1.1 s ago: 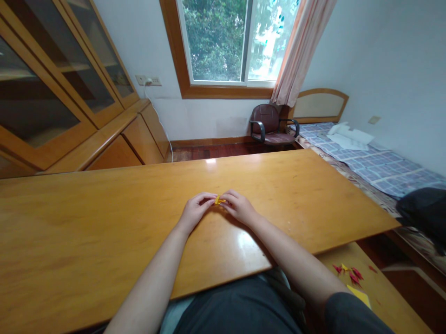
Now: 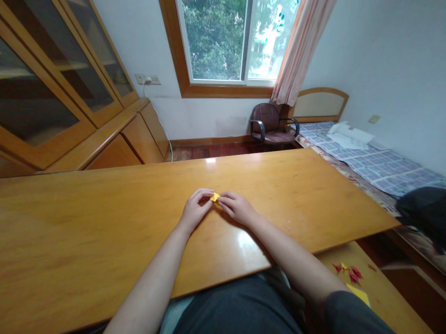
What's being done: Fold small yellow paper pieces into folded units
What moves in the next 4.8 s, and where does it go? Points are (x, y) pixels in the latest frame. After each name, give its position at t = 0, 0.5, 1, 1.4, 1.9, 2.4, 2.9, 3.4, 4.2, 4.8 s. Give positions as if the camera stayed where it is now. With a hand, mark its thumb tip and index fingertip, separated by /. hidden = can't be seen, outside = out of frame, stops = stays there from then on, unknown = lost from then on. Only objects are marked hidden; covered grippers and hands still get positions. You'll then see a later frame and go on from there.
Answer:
right hand: (221, 206)/(214, 202) (220, 204)/(221, 203) (224, 202)/(219, 199) (222, 201)/(219, 200) (223, 198)/(222, 199) (222, 198)/(223, 200) (221, 200)/(221, 202) (222, 200)/(224, 203) (223, 199)/(219, 197) (220, 202)/(220, 197)

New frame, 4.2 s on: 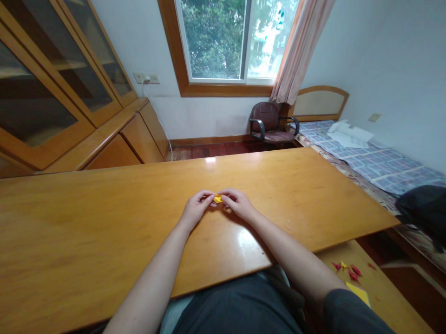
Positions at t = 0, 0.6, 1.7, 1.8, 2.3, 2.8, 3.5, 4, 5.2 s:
left hand: (214, 197)/(214, 196) (215, 198)/(214, 197) (216, 201)/(217, 200) (217, 201)/(217, 200) (216, 201)/(217, 199) (218, 200)/(216, 197) (217, 200)/(219, 196) (218, 201)/(219, 197) (220, 202)/(222, 200)

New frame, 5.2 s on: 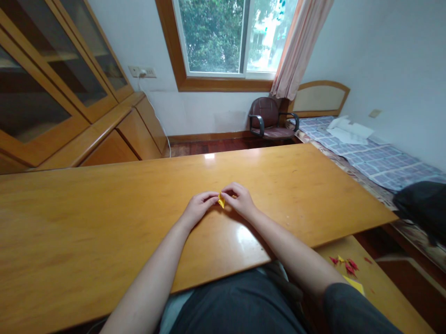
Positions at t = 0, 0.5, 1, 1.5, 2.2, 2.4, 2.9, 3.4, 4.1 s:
left hand: (218, 199)/(221, 197) (220, 200)/(222, 199) (220, 202)/(223, 202) (221, 203)/(223, 203) (217, 196)/(219, 196) (215, 193)/(216, 193) (214, 194)/(214, 192) (211, 192)/(210, 191) (216, 196)/(216, 193)
right hand: (222, 195)/(223, 196) (222, 196)/(223, 197) (222, 197)/(220, 196) (222, 197)/(223, 199) (221, 196)/(222, 192) (216, 201)/(220, 192) (219, 198)/(220, 190) (221, 196)/(220, 193) (223, 196)/(222, 193)

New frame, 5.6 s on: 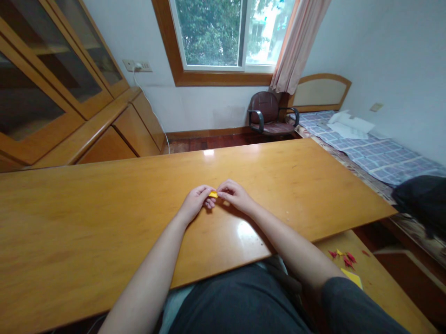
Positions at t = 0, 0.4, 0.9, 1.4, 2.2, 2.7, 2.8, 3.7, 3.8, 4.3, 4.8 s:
left hand: (213, 189)/(214, 193) (213, 189)/(215, 189) (215, 192)/(217, 190) (218, 199)/(219, 191) (217, 196)/(219, 193) (218, 197)/(218, 192) (217, 196)/(217, 191) (211, 192)/(215, 189) stops

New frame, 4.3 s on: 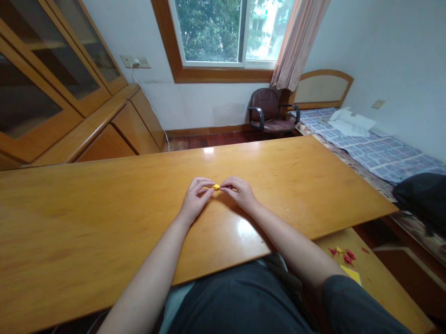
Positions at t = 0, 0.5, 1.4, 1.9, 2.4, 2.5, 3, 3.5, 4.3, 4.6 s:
left hand: (213, 190)/(214, 186) (213, 191)/(215, 190) stops

